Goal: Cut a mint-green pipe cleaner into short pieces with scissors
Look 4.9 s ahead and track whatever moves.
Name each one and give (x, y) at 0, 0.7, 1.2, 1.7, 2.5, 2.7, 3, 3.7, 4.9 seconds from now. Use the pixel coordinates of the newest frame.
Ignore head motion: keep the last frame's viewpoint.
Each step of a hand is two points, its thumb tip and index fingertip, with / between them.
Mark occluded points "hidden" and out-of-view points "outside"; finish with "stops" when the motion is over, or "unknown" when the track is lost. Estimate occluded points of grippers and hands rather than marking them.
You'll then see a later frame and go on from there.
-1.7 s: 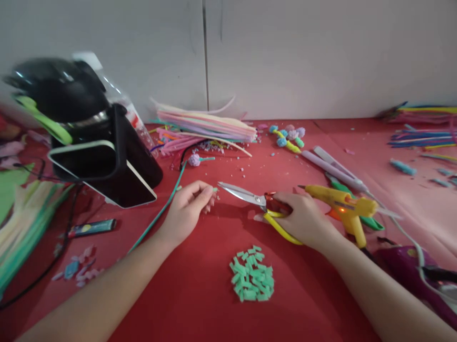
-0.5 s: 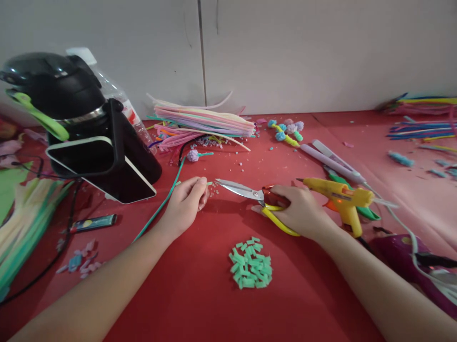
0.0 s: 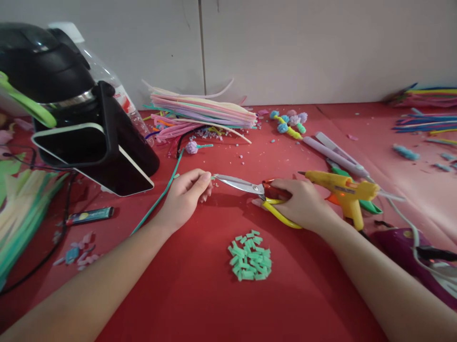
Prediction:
scissors with yellow and red handles: (260, 190) (260, 189) (260, 188) (260, 188) (259, 189) (260, 187) (263, 181) (259, 187) (258, 187)

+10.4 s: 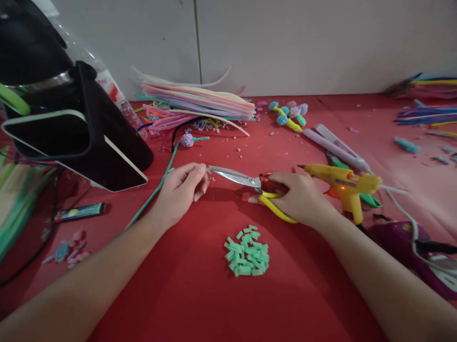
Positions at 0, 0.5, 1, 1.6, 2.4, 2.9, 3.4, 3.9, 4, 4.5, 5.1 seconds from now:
left hand: (204, 167)/(204, 186) (203, 166)/(202, 187) (203, 166)/(205, 185) (205, 166)/(206, 184) (206, 167)/(207, 181) stops

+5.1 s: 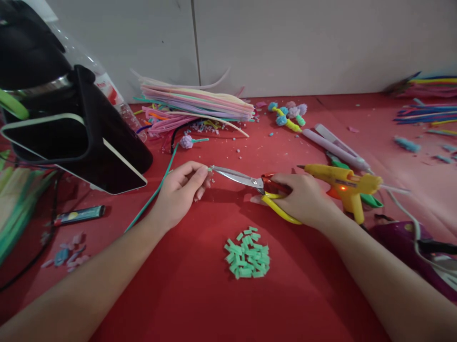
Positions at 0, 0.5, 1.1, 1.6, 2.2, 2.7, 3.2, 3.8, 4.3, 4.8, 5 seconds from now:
scissors with yellow and red handles: (259, 183) (260, 182) (259, 184) (258, 181) (258, 181) (258, 182) (258, 182) (258, 182) (271, 169) (260, 181) (259, 182)
short mint-green pipe cleaner piece: (210, 169) (206, 171) (208, 172) (195, 169) (184, 186) (176, 198) (176, 198) (176, 198) hidden hidden hidden
short mint-green pipe cleaner piece: hidden hidden hidden hidden hidden hidden hidden (252, 242) (224, 183) (207, 169) (209, 169)
left hand: (206, 169)/(208, 179) (203, 170)/(203, 186) (205, 169)/(202, 189) (197, 170)/(183, 189) (199, 202)/(196, 204) (232, 247)/(232, 250) (240, 246)/(250, 256) (246, 241)/(250, 247) (225, 182)/(223, 192) (204, 166)/(206, 182) (206, 166)/(206, 182)
right hand: (253, 194)/(282, 196) (252, 194)/(285, 195) (252, 196)/(283, 196) (251, 195)/(280, 195) (250, 194)/(279, 195) (251, 194)/(280, 194) (251, 194)/(281, 194) (251, 195)/(282, 194) (257, 187)/(290, 189) (253, 196)/(284, 194) (252, 195)/(281, 195)

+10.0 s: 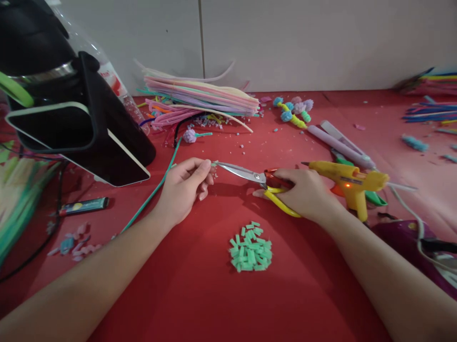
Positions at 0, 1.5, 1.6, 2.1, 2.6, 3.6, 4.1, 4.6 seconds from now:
left hand: (213, 164)/(214, 174) (209, 163)/(207, 180) (209, 163)/(208, 180) (210, 163)/(210, 179) (210, 163)/(211, 179) (210, 162)/(212, 178) (209, 162)/(210, 179) (208, 163)/(207, 183)

